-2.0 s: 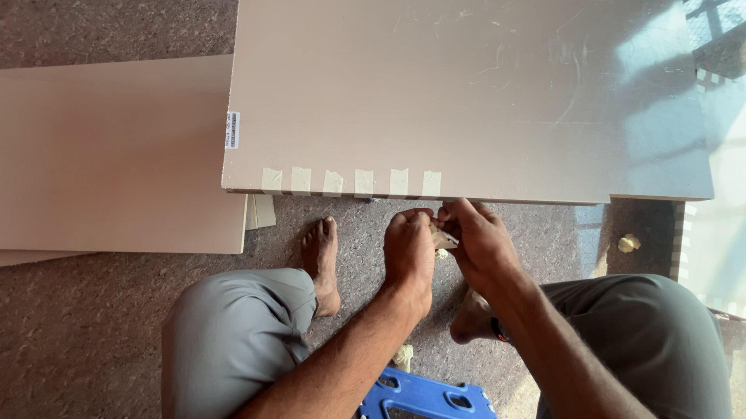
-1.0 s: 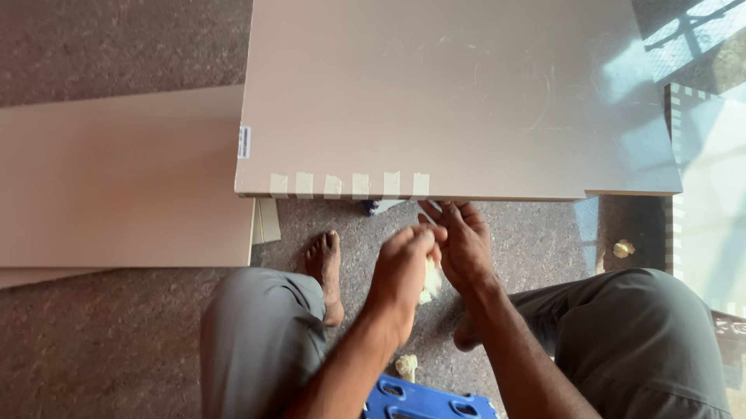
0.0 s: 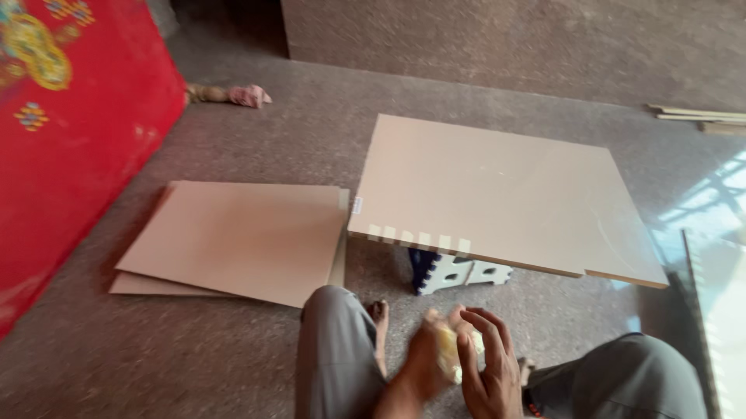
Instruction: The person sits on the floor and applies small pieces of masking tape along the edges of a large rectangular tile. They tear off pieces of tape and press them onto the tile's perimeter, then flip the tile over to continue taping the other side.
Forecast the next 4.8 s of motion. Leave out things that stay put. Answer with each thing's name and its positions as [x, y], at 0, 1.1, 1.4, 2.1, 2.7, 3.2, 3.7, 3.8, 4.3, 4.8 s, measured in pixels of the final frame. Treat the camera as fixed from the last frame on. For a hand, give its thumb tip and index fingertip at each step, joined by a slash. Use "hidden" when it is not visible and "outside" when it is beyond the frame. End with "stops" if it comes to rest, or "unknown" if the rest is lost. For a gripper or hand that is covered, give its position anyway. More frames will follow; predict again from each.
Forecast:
crumpled wad of masking tape: [449, 349] hidden hidden hidden hidden [450, 294] [450, 286] [444, 287] [447, 281] [446, 312]
left hand: [431, 312]/[462, 319] [382, 348]/[370, 350] [457, 346]/[450, 346] [438, 257]/[451, 264] [440, 255]/[452, 262] [452, 279]/[458, 285] [453, 275]/[455, 278] [440, 275]/[446, 276] [441, 273]/[453, 285] [445, 293]/[450, 306]
right hand: [459, 339]/[461, 312] [464, 270]/[467, 269] [471, 291]/[473, 265] [465, 262]/[460, 233] [471, 245]/[470, 239] [459, 293]/[458, 280] [463, 283]/[464, 261] [474, 273]/[472, 259] [457, 287]/[469, 259] [460, 273]/[477, 238]

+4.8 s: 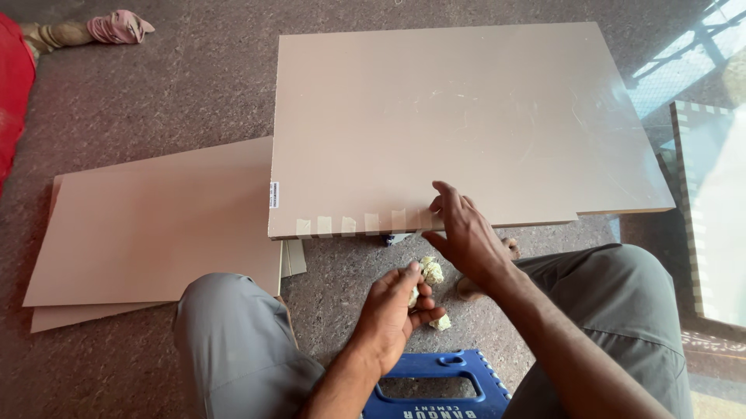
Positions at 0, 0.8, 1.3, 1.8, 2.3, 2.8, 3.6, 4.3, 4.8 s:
crumpled wad of masking tape: [414, 293] [422, 258] [420, 250] [418, 242] hidden hidden [439, 240] [434, 250] [430, 258]
left hand: [410, 269]/[418, 285] [424, 240]/[431, 236] [440, 229]/[437, 236] [436, 240]/[431, 234] [432, 252]/[426, 246] [441, 272]/[442, 263] [439, 241]/[437, 234] [427, 258]/[437, 259] [422, 244]/[424, 246]
right hand: [426, 235]/[440, 188] [444, 212]/[443, 191] [442, 255]/[447, 247] [434, 233]/[432, 194] [439, 221]/[438, 188] [443, 217]/[435, 195] [460, 260]/[455, 244] [422, 222]/[426, 180] [433, 211]/[430, 186]

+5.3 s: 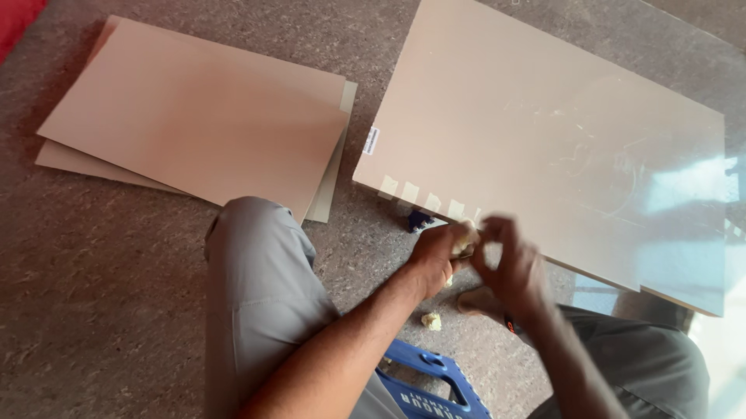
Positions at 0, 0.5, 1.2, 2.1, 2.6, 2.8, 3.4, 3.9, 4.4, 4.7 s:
crumpled wad of masking tape: [465, 241] [449, 229] hidden [462, 245] hidden hidden hidden hidden hidden hidden
left hand: [470, 226]/[474, 232] [457, 236]/[456, 231] [472, 263]/[454, 252] [459, 217]/[475, 231] [437, 225]/[445, 220] [435, 230]/[444, 225] [452, 219]/[461, 232] [458, 233]/[459, 230] [462, 251]/[457, 251] [464, 255]/[472, 243]
right hand: [467, 260]/[484, 224] [462, 224]/[490, 182] [471, 214]/[490, 186] [477, 236]/[491, 214] [461, 216]/[491, 187] [457, 223]/[486, 181] [470, 215]/[489, 185] [469, 260]/[477, 237] [449, 218]/[482, 179] [458, 217]/[479, 185]

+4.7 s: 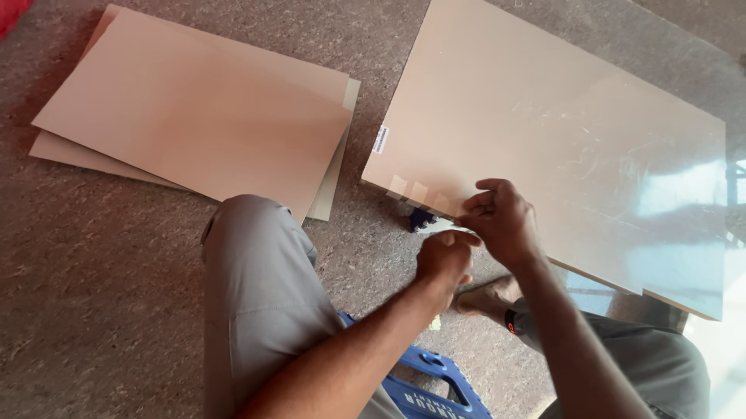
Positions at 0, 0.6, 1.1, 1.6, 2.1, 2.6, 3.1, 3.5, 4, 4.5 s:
crumpled wad of masking tape: hidden hidden [453, 230] [449, 231] [446, 232] [442, 233] [446, 250] [435, 249] [427, 236] hidden
masking tape strip: [418, 192] [418, 192] [418, 192] [418, 192] [418, 192] [418, 192] [418, 192] [418, 192] [418, 192] [425, 218]
left hand: [468, 256]/[475, 244] [452, 237]/[458, 228] [454, 233]/[456, 232] [449, 242]/[451, 240] [443, 235]/[438, 227] [441, 226]/[443, 211] [451, 252]/[448, 234] [421, 238]/[436, 237] [427, 234]/[426, 247] [450, 230]/[421, 236]
right hand: [463, 218]/[484, 187] [475, 207]/[480, 183] [460, 268]/[466, 252] [434, 219]/[448, 168] [440, 209]/[453, 171] [448, 207]/[446, 186] [460, 216]/[450, 199] [454, 241]/[453, 232] [442, 245]/[450, 218] [431, 214]/[450, 175]

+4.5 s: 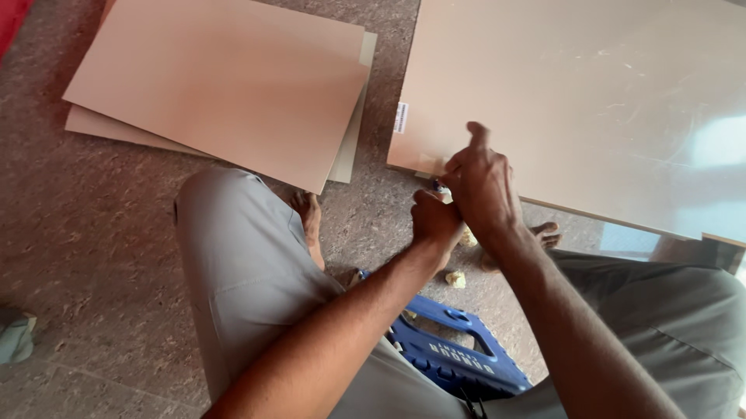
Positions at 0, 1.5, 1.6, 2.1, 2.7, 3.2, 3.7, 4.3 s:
crumpled wad of masking tape: hidden hidden hidden hidden hidden [430, 217] [445, 226] [425, 220]
masking tape strip: [446, 168] [454, 181] [453, 182] [461, 180] hidden hidden hidden hidden
left hand: [473, 185]/[443, 193] [452, 202]/[454, 200] [450, 200]/[460, 202] [463, 194]/[469, 208] [443, 199]/[449, 204] [429, 203]/[426, 206] [451, 196]/[454, 197] [426, 201]/[428, 202]
right hand: [453, 169]/[473, 128] [477, 172]/[474, 149] [477, 168]/[476, 154] [473, 209]/[486, 197] [452, 192]/[480, 150] [461, 182]/[480, 146] [469, 182]/[477, 159] [460, 204]/[471, 170]

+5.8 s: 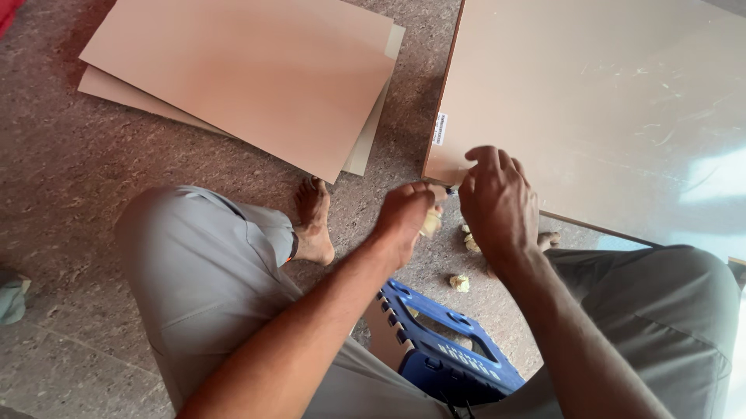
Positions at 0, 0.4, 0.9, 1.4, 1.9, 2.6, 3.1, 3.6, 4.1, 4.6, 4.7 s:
large glossy beige panel: [618, 93] [618, 93] [618, 93] [618, 93] [618, 93] [583, 118] [643, 108] [630, 120] [613, 123] [622, 126] [623, 124]
crumpled wad of masking tape: [431, 221] [428, 218] [437, 223] [404, 216] [403, 227] [361, 205] [512, 245] hidden hidden hidden hidden
left hand: [435, 202]/[439, 201] [438, 199]/[449, 195] [442, 207]/[441, 198] [405, 207]/[409, 195] [400, 205]/[406, 203] [343, 174]/[349, 170] [526, 226]/[529, 213] [436, 136]/[408, 100] [435, 185]/[422, 200] [461, 227]/[443, 231] [469, 237]/[451, 244]
right hand: [476, 175]/[476, 159] [474, 184]/[488, 178] [443, 257]/[446, 229] [437, 250]/[445, 233] [472, 203]/[451, 193] [585, 243]/[573, 229] [537, 230]/[490, 215] [538, 237]/[512, 243] [477, 247]/[466, 244] [535, 263]/[510, 249] [544, 261]/[513, 255]

